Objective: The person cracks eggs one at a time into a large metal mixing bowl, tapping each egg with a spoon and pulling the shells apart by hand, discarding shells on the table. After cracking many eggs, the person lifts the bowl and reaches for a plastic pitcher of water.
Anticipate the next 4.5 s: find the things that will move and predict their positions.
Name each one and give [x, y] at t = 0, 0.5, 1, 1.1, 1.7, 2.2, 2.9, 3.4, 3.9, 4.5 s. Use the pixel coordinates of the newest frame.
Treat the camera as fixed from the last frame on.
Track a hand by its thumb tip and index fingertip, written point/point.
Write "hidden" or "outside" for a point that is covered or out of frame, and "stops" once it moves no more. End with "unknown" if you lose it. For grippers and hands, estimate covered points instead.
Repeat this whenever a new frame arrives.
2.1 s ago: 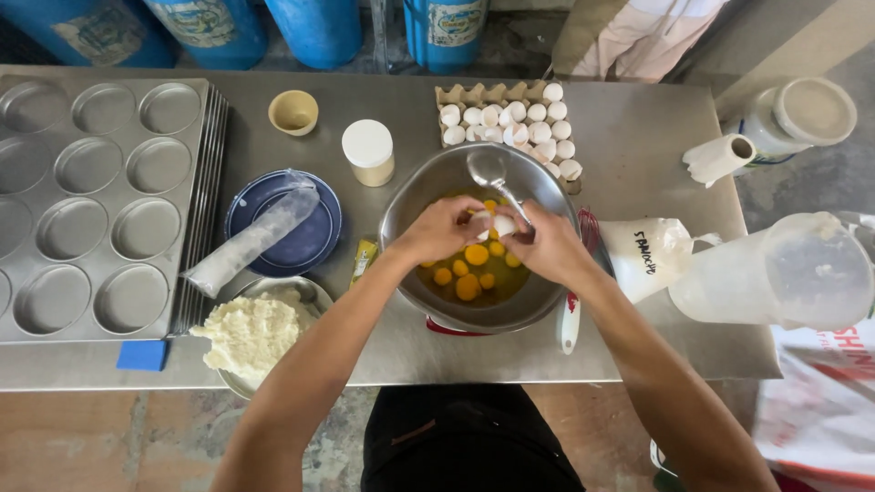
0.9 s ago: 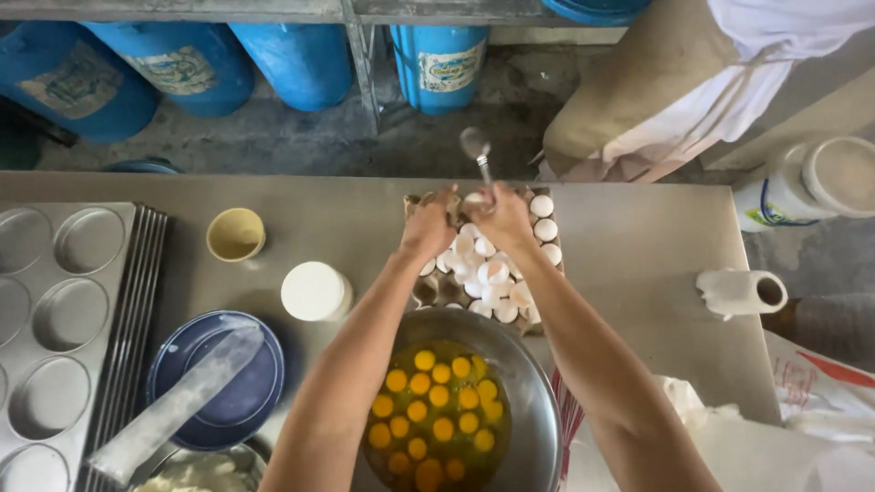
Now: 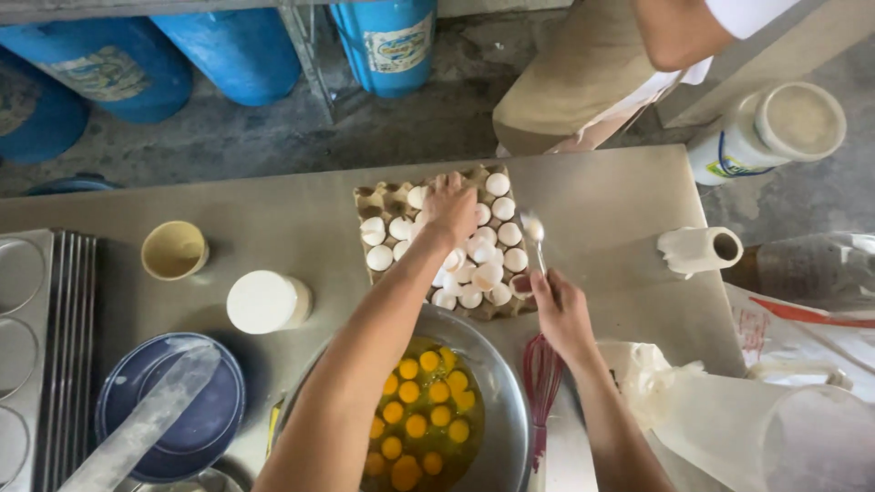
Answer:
metal spoon: [537, 249] [547, 271] [431, 376] [442, 410] [401, 366] [402, 366] [392, 374] [390, 364] [502, 196] [486, 143]
white egg: [479, 213] [485, 207] [402, 339] [397, 350] [382, 408] [382, 424] [388, 417] [396, 414] [470, 255] hidden
left hand: [478, 215]/[470, 199] [490, 213]/[478, 206] [395, 347]/[405, 322] [385, 363]/[396, 334] [375, 407]/[393, 382] [381, 431]/[395, 414] [381, 442]/[398, 406] [390, 416]/[378, 388] [339, 428]/[355, 439] [371, 432]/[379, 443]
right hand: [536, 276]/[521, 284] [551, 298]/[538, 315] [449, 416]/[448, 404] [452, 446]/[449, 434] [390, 421]/[408, 409] [393, 431]/[411, 423] [412, 435]/[410, 413] [372, 441]/[407, 424] [457, 260]/[497, 263] [470, 165]/[486, 172]

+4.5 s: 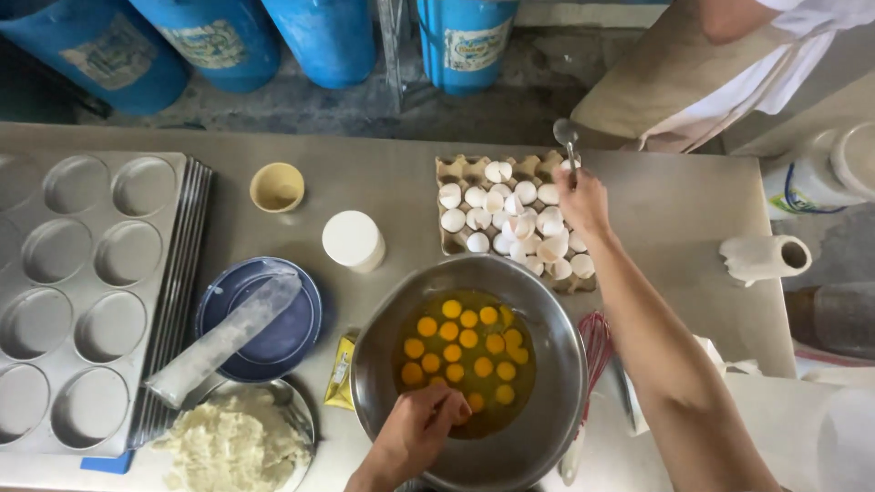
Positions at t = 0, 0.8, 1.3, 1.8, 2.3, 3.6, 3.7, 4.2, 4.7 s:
metal spoon: [571, 153] [533, 186] [664, 338] [616, 392] [587, 380] stops
translucent plastic pitcher: [813, 435] [813, 435] [813, 435] [813, 435] [813, 435] [832, 470] [833, 473] outside outside
left hand: [457, 396]/[461, 409] [437, 449]/[436, 460] [321, 426]/[334, 422] [379, 480]/[381, 475] [402, 485]/[399, 488] outside outside outside/[405, 490] outside
right hand: [555, 171]/[568, 179] [540, 224]/[538, 223] [637, 392]/[621, 391] [612, 428]/[606, 425] outside unknown

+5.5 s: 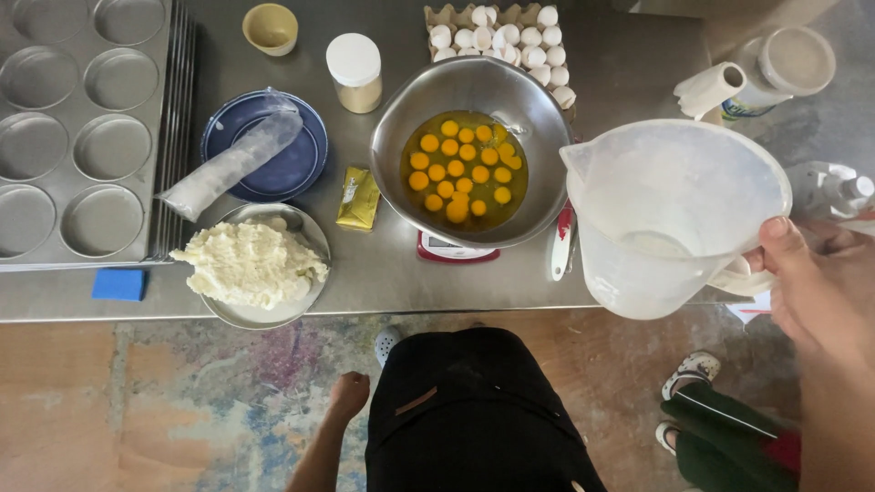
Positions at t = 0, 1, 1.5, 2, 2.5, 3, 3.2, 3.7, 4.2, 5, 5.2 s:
translucent plastic pitcher: [673, 215] [670, 235] [672, 240] [667, 238] [672, 229] [663, 227] [662, 231] [676, 221] [668, 222] [678, 218] [676, 220]
right hand: [773, 221]/[764, 223] [754, 229]/[758, 256] [751, 225]/[756, 251] [747, 221]/[769, 265] [761, 217]/[771, 239] [749, 209]/[764, 259] [745, 211]/[765, 259] [770, 205]/[771, 241] [757, 204]/[766, 248] [780, 205]/[775, 237] [780, 205]/[777, 239]

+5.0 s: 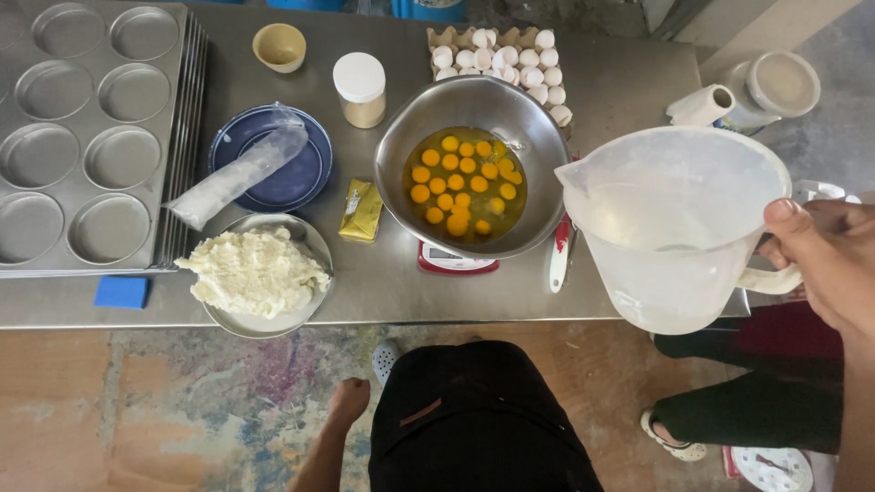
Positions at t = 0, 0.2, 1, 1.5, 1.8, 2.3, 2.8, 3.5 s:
large metal mixing bowl: [472, 167] [472, 167] [472, 167] [472, 167] [487, 178] [476, 172] [457, 173] [361, 241]
translucent plastic pitcher: [674, 224] [673, 226] [753, 229] [755, 254] [763, 260] [754, 252] stops
red and white kitchen scale: [457, 260] [457, 260] [457, 260] [457, 260] [457, 260] [457, 260] [462, 230] [469, 187]
left hand: [366, 381]/[364, 384] [367, 380]/[364, 384] [364, 382]/[360, 386] [426, 271]/[420, 268] [450, 244]/[432, 239] [441, 243]/[433, 234] [413, 256]/[404, 244] [314, 332]/[302, 312]
right hand: [771, 209]/[767, 241] [771, 210]/[769, 243] outside/[867, 297] [807, 313]/[788, 308] [801, 314]/[778, 303] [566, 287]/[576, 267] [473, 224]/[485, 209] [427, 226]/[451, 192]

